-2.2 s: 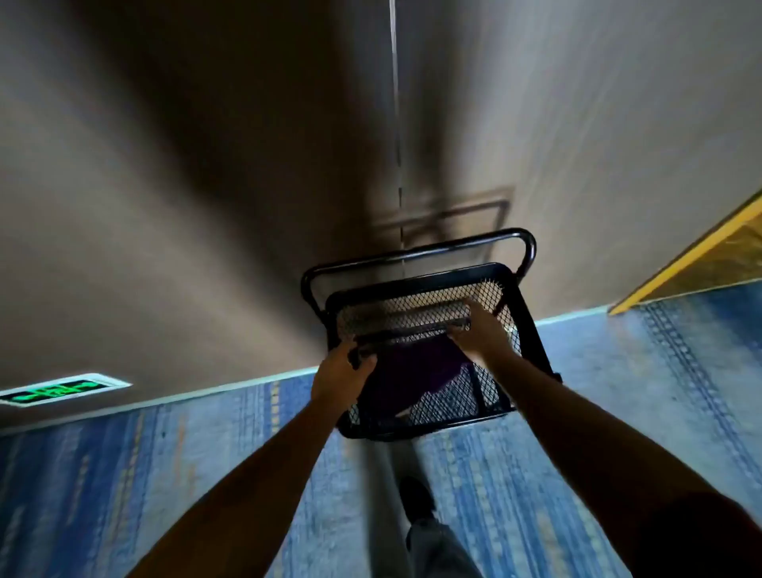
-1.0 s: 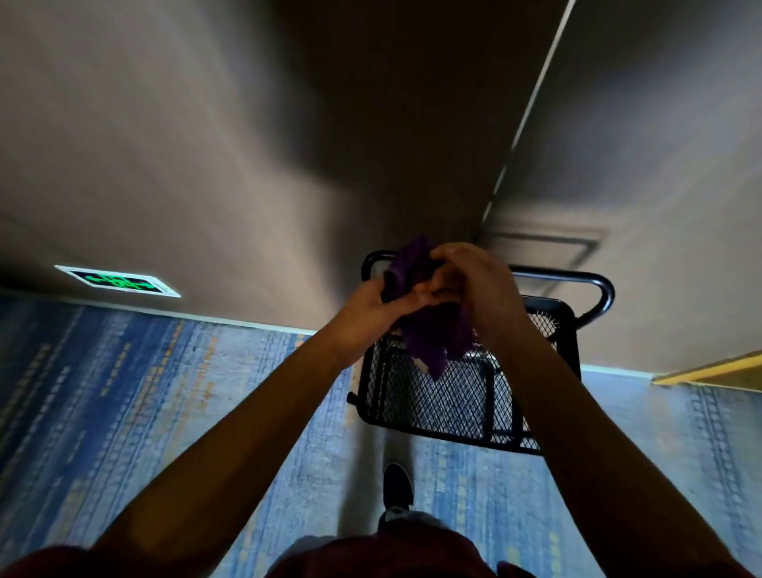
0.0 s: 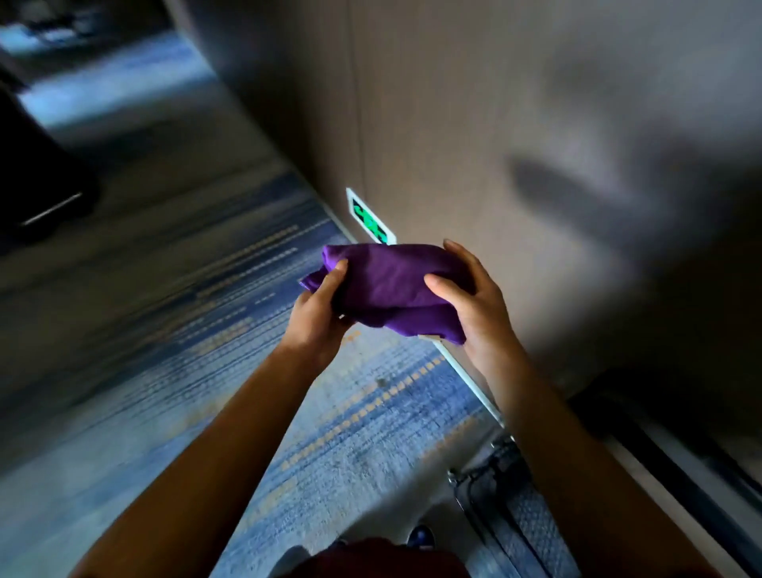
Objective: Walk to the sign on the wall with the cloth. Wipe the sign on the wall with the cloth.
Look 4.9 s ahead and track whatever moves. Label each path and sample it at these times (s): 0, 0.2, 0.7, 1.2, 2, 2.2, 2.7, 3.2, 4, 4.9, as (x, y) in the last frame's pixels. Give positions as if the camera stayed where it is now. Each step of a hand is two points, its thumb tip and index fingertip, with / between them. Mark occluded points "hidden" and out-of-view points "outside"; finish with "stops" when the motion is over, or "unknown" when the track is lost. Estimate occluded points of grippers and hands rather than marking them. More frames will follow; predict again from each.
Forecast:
purple cloth: (392, 290) (337, 303) (269, 270) (229, 161) (197, 75) (206, 65) (255, 84) (268, 116) (295, 182) (328, 217)
left hand: (347, 264)/(352, 266) (301, 282)/(263, 264) (229, 254)/(221, 236) (193, 153)/(187, 132) (175, 75)/(179, 66) (191, 57)/(201, 59) (251, 74)/(253, 73) (275, 97)/(289, 98) (303, 168)/(311, 167) (338, 206)/(345, 204)
right hand: (426, 281)/(441, 245) (358, 275)/(360, 248) (285, 252)/(296, 218) (244, 154)/(256, 128) (207, 65)/(208, 48) (216, 57)/(221, 44) (268, 85)/(274, 80) (268, 126)/(280, 128) (288, 190)/(295, 202) (323, 218)/(330, 227)

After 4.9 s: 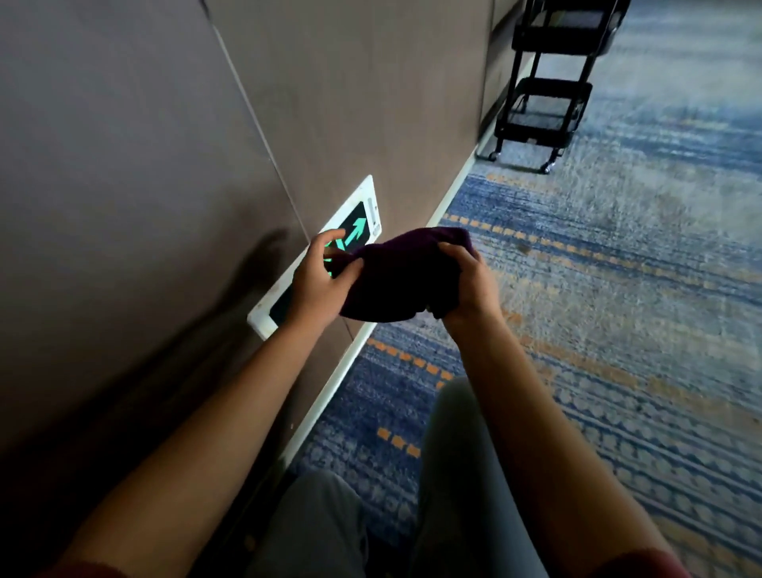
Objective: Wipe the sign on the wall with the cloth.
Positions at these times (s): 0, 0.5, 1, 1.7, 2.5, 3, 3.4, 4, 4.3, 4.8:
purple cloth: (405, 274) (355, 291) (344, 288) (377, 261) (353, 265) (301, 279) (282, 315) (279, 314) (288, 285) (277, 328)
left hand: (360, 261)/(350, 243) (335, 265)/(348, 266) (340, 278)/(344, 259) (355, 229)/(348, 182) (330, 182)/(324, 152) (288, 215)/(302, 164) (282, 223)/(296, 170) (274, 236)/(293, 190) (270, 243)/(289, 201) (269, 242)/(288, 202)
right hand: (436, 246)/(443, 238) (344, 312)/(352, 271) (344, 252)/(356, 230) (385, 230)/(400, 232) (350, 240)/(376, 227) (274, 275)/(314, 238) (250, 347)/(273, 302) (255, 347)/(267, 302) (269, 307)/(286, 269) (248, 358)/(261, 313)

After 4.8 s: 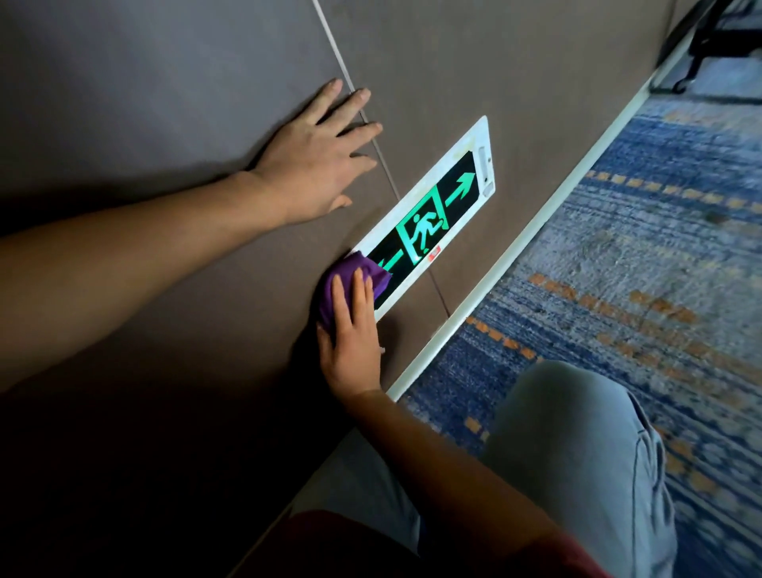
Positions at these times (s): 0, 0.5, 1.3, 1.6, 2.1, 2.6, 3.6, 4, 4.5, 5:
purple cloth: (352, 294) (401, 228) (364, 257) (428, 203) (441, 186) (345, 285) (344, 312) (359, 316) (359, 318) (354, 311)
left hand: (346, 198)/(370, 150) (343, 201)/(368, 157) (341, 200)/(365, 156) (348, 199)/(375, 158) (348, 201)/(372, 160) (336, 210)/(362, 168) (324, 235)/(357, 195) (322, 236)/(355, 199) (324, 235)/(355, 197) (332, 228)/(360, 196)
right hand: (322, 322)/(338, 276) (387, 222)/(413, 190) (341, 279)/(360, 243) (421, 188)/(439, 161) (437, 170)/(450, 144) (319, 319)/(329, 272) (320, 341)/(336, 302) (333, 339)/(357, 301) (334, 344)/(360, 305) (329, 340)/(349, 296)

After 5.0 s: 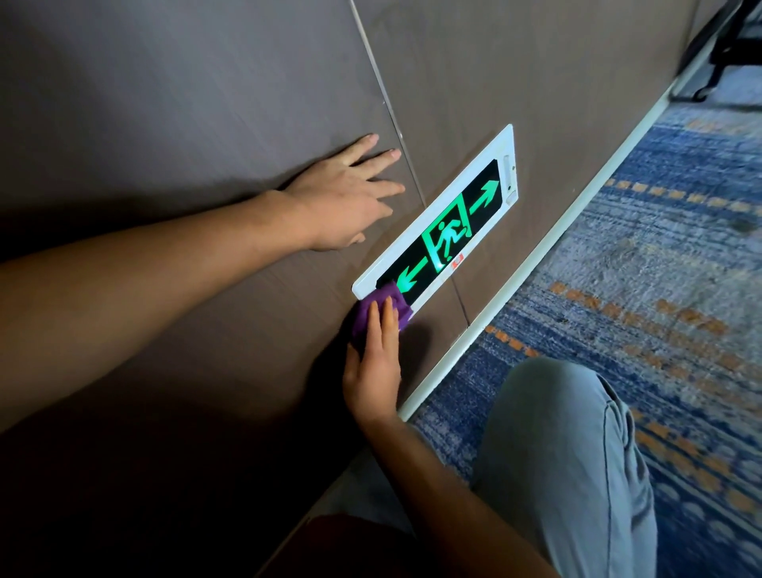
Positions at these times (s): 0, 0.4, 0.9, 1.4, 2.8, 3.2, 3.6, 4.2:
purple cloth: (379, 318) (382, 307) (405, 313) (446, 281) (444, 282) (444, 291) (453, 276) (476, 248)
left hand: (361, 235)/(388, 203) (373, 223)/(396, 189) (405, 209)/(425, 171) (405, 208)/(423, 178) (409, 215)/(422, 178) (429, 211)/(440, 177) (437, 182)/(457, 149) (452, 175)/(466, 137)
right hand: (354, 347)/(374, 303) (359, 345)/(375, 295) (384, 336)/(408, 298) (436, 287)/(456, 255) (435, 282)/(456, 253) (436, 286)/(456, 257) (448, 262)/(467, 235) (471, 239)/(492, 209)

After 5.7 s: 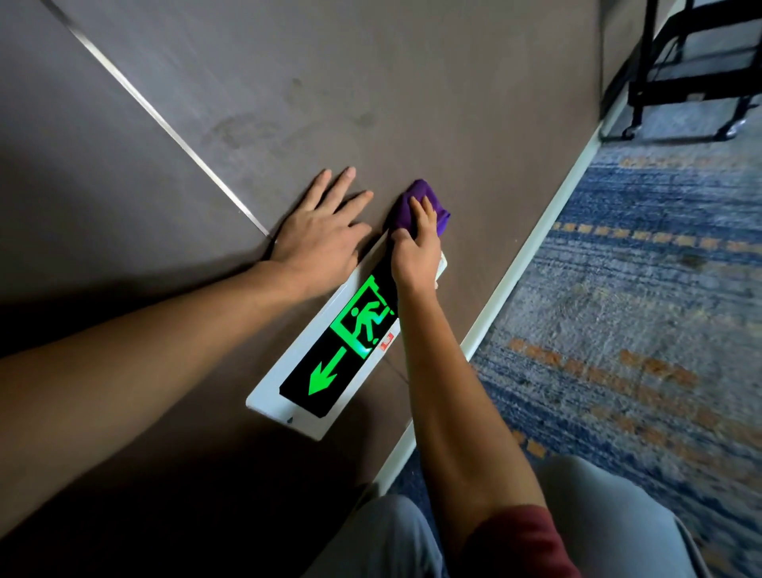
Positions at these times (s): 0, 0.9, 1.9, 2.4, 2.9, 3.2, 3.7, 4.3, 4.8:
purple cloth: (417, 222) (410, 203) (420, 220) (415, 285) (390, 224) (409, 256) (401, 237) (376, 282) (406, 251)
left hand: (361, 245)/(366, 225) (360, 242)/(366, 229) (360, 249)/(371, 236) (360, 246)/(370, 237) (327, 272)/(327, 250) (329, 300)/(333, 248) (312, 323)/(340, 238) (322, 314)/(358, 242) (304, 302)/(330, 211)
right hand: (397, 237)/(410, 204) (391, 222)/(405, 186) (398, 240)/(414, 203) (401, 282)/(420, 256) (368, 248)/(384, 207) (390, 265)/(413, 235) (382, 249)/(401, 216) (348, 281)/(361, 252) (386, 251)/(400, 225)

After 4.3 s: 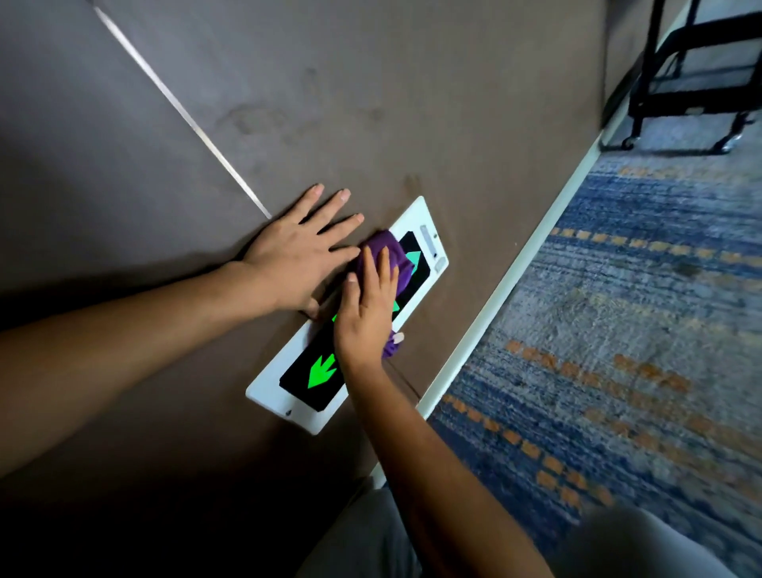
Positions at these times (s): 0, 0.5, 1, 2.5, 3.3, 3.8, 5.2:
purple cloth: (381, 278) (410, 248) (410, 282) (352, 363) (339, 346) (387, 258) (384, 341)
left hand: (326, 307)/(364, 236) (309, 294)/(338, 204) (318, 294)/(352, 215) (318, 293)/(361, 214) (318, 288)/(356, 220) (315, 282)/(353, 226) (328, 283)/(347, 226)
right hand: (353, 275)/(367, 247) (391, 247)/(406, 222) (392, 277)/(410, 257) (334, 361)/(358, 335) (313, 358)/(334, 323) (370, 261)/(397, 232) (377, 342)/(396, 315)

